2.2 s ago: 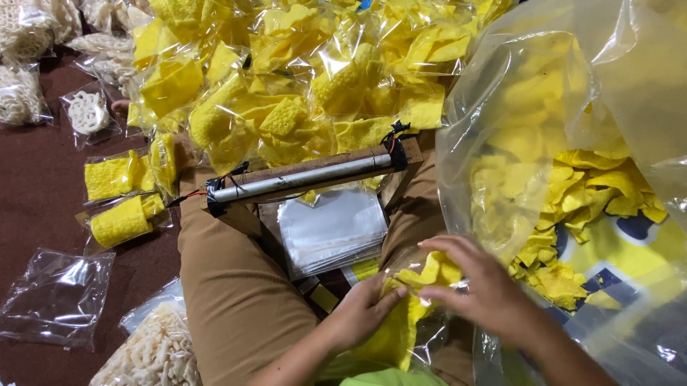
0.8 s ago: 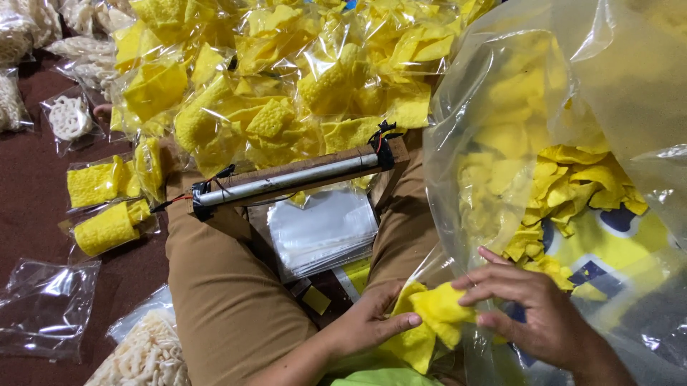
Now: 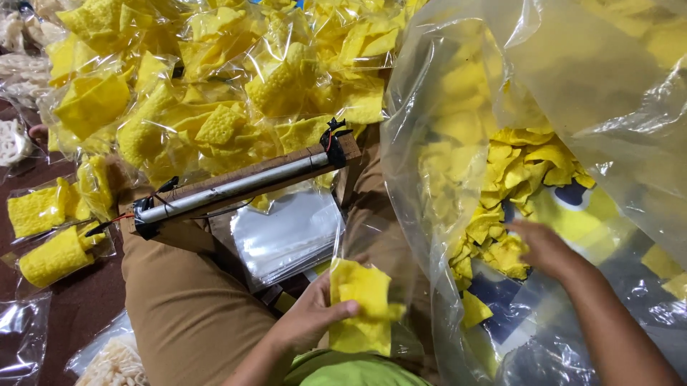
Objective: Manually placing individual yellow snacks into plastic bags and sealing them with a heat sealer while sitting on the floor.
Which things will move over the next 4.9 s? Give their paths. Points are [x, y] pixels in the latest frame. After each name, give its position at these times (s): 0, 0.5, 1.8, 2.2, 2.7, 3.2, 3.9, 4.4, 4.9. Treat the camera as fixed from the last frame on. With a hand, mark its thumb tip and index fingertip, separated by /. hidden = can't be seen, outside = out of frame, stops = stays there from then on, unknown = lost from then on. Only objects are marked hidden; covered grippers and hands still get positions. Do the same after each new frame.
clear plastic bag with yellow snacks: [367, 306] [372, 288] [344, 328] [316, 342] [332, 309] [295, 306] [286, 266] [278, 260] [280, 257]
handful of yellow snack pieces: [367, 300] [374, 282] hidden hidden hidden hidden hidden hidden hidden
left hand: [359, 312]/[367, 260] [366, 320]/[366, 254] [309, 351]/[314, 301] outside/[280, 290] [269, 312]/[275, 287] [242, 313]/[239, 303] [233, 279]/[234, 275] [216, 227]/[225, 228] [216, 224]/[224, 231]
right hand: [525, 257]/[507, 226] [516, 278]/[500, 254] [423, 350]/[390, 297] [410, 329]/[383, 310] [398, 320]/[379, 306] [360, 306]/[361, 299] [333, 244]/[340, 245] [321, 199]/[325, 195] [322, 199]/[326, 194]

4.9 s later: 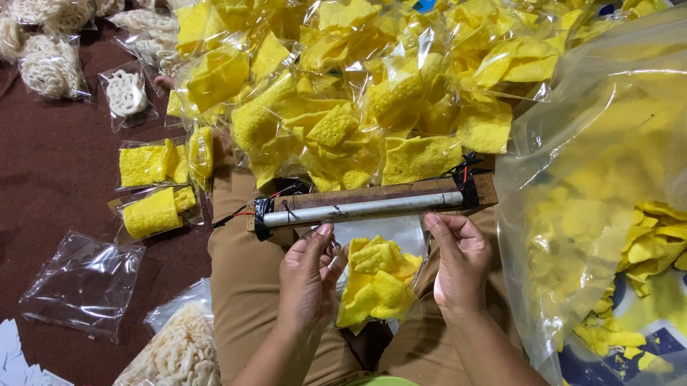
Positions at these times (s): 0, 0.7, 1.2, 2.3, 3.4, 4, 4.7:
clear plastic bag with yellow snacks: [379, 277] [378, 316] [430, 344] hidden hidden hidden hidden
empty clear plastic bag: hidden hidden hidden [413, 345] [349, 310] [409, 314] [400, 327]
left hand: [323, 228]/[326, 235] [391, 357]/[387, 356] [322, 292]/[350, 278] [367, 322]/[365, 324] [321, 305]/[319, 278] [379, 318]/[374, 283] [357, 327]/[365, 309]
right hand: [433, 225]/[438, 221] [431, 360]/[427, 357] [479, 353]/[448, 305] [464, 348]/[473, 345] [646, 221]/[644, 215] [613, 302]/[609, 300] [623, 221]/[626, 210]

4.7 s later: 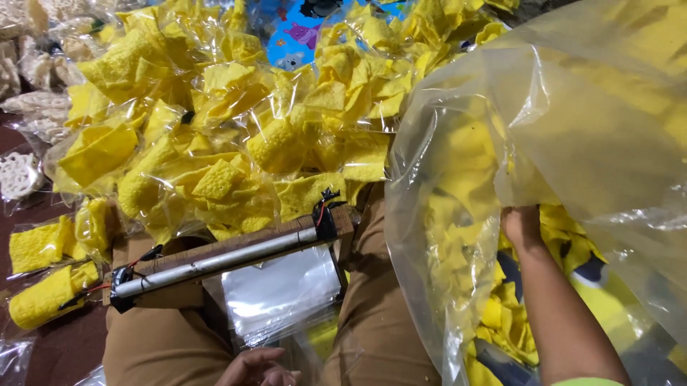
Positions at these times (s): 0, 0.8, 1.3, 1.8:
empty clear plastic bag: [317, 367] [381, 383] [352, 383] [360, 376]
large yellow cracker: hidden [480, 348] outside outside
left hand: [270, 376]/[281, 355] [348, 363]/[354, 340] [344, 359]/[340, 341] [345, 352]/[343, 322]
right hand: [510, 226]/[513, 215] [520, 382]/[552, 357] outside outside

